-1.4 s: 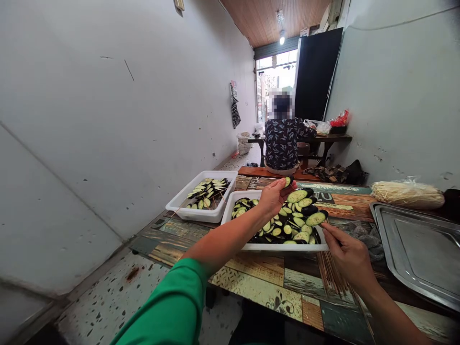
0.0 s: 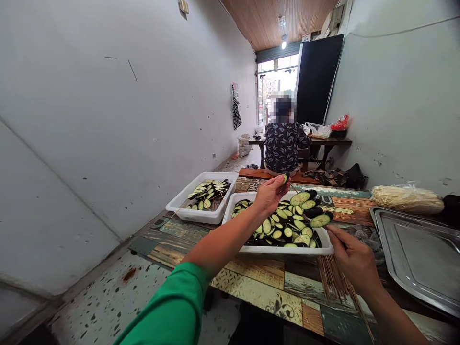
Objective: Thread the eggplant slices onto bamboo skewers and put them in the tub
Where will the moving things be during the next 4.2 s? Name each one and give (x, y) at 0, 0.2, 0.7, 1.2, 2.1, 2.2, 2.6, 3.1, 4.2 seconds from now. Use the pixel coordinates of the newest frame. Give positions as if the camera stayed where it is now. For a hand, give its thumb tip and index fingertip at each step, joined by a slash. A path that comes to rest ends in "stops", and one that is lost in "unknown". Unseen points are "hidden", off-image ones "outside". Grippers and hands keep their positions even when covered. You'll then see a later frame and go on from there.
bamboo skewer with eggplant slices: (311, 209) (316, 208) (308, 210) (310, 211) (319, 207) (319, 208) (318, 207) (320, 205) (315, 208)
eggplant slice: (285, 178) (276, 178) (282, 179) (288, 180) (296, 180) (296, 180) (298, 183) (302, 187) (304, 183)
left hand: (284, 176)/(284, 176) (277, 174)/(276, 175) (281, 177)/(282, 180) (289, 179)/(286, 179) (296, 178)/(297, 176) (297, 180)/(298, 177) (301, 182)/(301, 179) (303, 184)/(304, 184) (299, 188)/(303, 188)

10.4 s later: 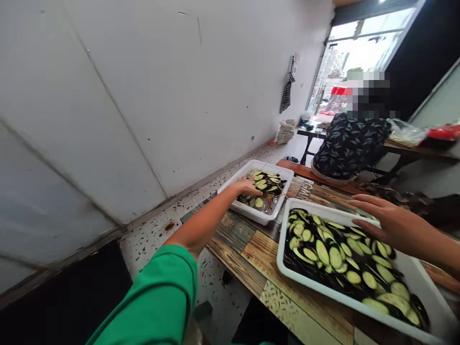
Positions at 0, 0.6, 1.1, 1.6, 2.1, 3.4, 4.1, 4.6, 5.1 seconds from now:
bamboo skewer: hidden hidden hidden (426, 291) hidden (396, 257) (406, 261) (427, 263) (429, 266)
eggplant slice: hidden hidden hidden hidden (373, 242) (371, 213) (391, 223) (432, 266) (436, 269)
right hand: (354, 219)/(345, 204) (449, 317)/(442, 310) (438, 319)/(428, 319) (432, 307)/(427, 313) unknown

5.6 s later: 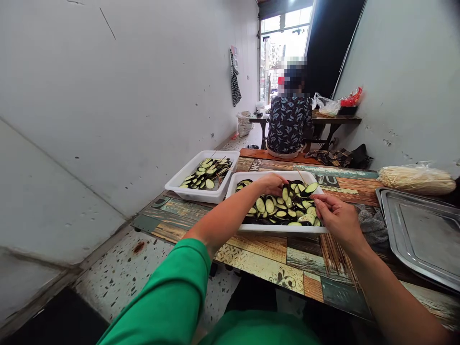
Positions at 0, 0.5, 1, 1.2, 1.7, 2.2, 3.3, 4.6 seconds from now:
bamboo skewer: (309, 188) (311, 187) (302, 188) (302, 188) (302, 187) (304, 187) (307, 187) (321, 179)
eggplant slice: (311, 188) (313, 187) (305, 191) (305, 191) (307, 190) (308, 190) (309, 190) (324, 184)
eggplant slice: hidden hidden (284, 166) (286, 166) (287, 164) (287, 164) (294, 167) (322, 176)
left hand: (287, 186)/(290, 185) (289, 189)/(289, 179) (280, 167)/(283, 165) (282, 167)/(286, 165) (283, 165)/(287, 162) (283, 165)/(287, 164) (290, 169)/(291, 168) (287, 202)/(294, 198)
right hand: (314, 199)/(309, 198) (315, 200)/(310, 197) (311, 202)/(305, 201) (310, 202)/(304, 201) (312, 203)/(306, 200) (312, 202)/(307, 200) (314, 201)/(308, 199) (322, 195)/(317, 193)

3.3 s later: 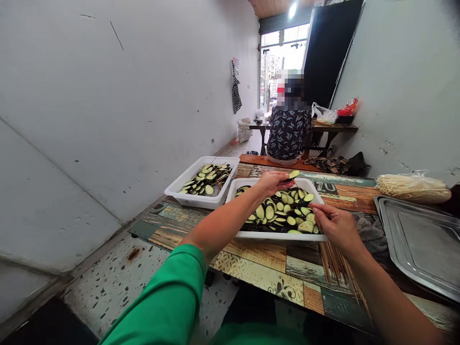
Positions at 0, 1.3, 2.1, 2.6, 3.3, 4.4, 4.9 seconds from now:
bamboo skewer: (305, 195) (320, 187) (308, 190) (301, 193) (300, 194) (306, 191) (310, 188)
eggplant slice: (308, 197) (323, 192) (312, 195) (306, 197) (305, 198) (309, 198) (314, 194)
eggplant slice: (293, 174) (321, 184) (308, 188) (301, 191) (301, 193) (307, 190) (311, 188)
eggplant slice: hidden hidden (285, 174) (283, 172) (285, 172) (295, 177) (302, 180)
left hand: (289, 176)/(290, 175) (286, 209)/(293, 205) (291, 180)/(287, 179) (282, 170)/(283, 170) (285, 170)/(281, 171) (296, 174)/(290, 176) (301, 175)/(299, 179)
right hand: (313, 209)/(307, 206) (321, 203)/(316, 200) (313, 208)/(308, 205) (311, 210)/(305, 206) (311, 211)/(304, 208) (314, 210)/(308, 206) (317, 208)/(311, 203)

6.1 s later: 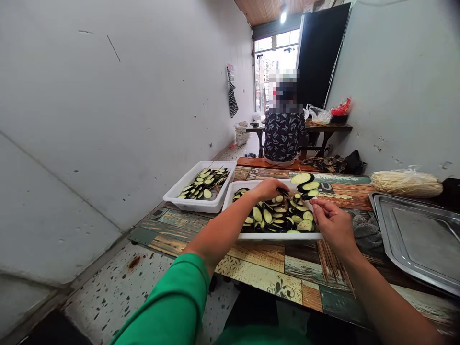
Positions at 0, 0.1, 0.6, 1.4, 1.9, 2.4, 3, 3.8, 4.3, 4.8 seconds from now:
bamboo skewer: (308, 187) (308, 187) (307, 188) (304, 189) (293, 192) (294, 194) (294, 193) (295, 193) (297, 193) (299, 192)
eggplant slice: (313, 193) (313, 192) (311, 193) (308, 195) (300, 197) (301, 199) (301, 199) (302, 198) stops
eggplant slice: (310, 186) (311, 186) (309, 187) (305, 188) (295, 191) (296, 192) (297, 192) (298, 192) stops
eggplant slice: (302, 178) (302, 178) (300, 179) (296, 180) (284, 187) (282, 203) stops
eggplant slice: (283, 191) (285, 191) (286, 193) hidden hidden (271, 178) (280, 172) (282, 172) (287, 174) (290, 176)
left hand: (282, 195)/(292, 192) (280, 196)/(293, 194) (293, 188)/(295, 190) (299, 184)/(300, 186) (294, 183)/(288, 182) (277, 171)/(271, 171) (274, 172)/(277, 171) (277, 171)/(280, 170) (281, 175)/(281, 173) (284, 177)/(284, 175)
right hand: (313, 204)/(309, 202) (313, 205)/(308, 202) (312, 206)/(307, 203) (310, 208)/(304, 205) (306, 210)/(299, 208) (305, 212)/(300, 210) (306, 211)/(300, 209) stops

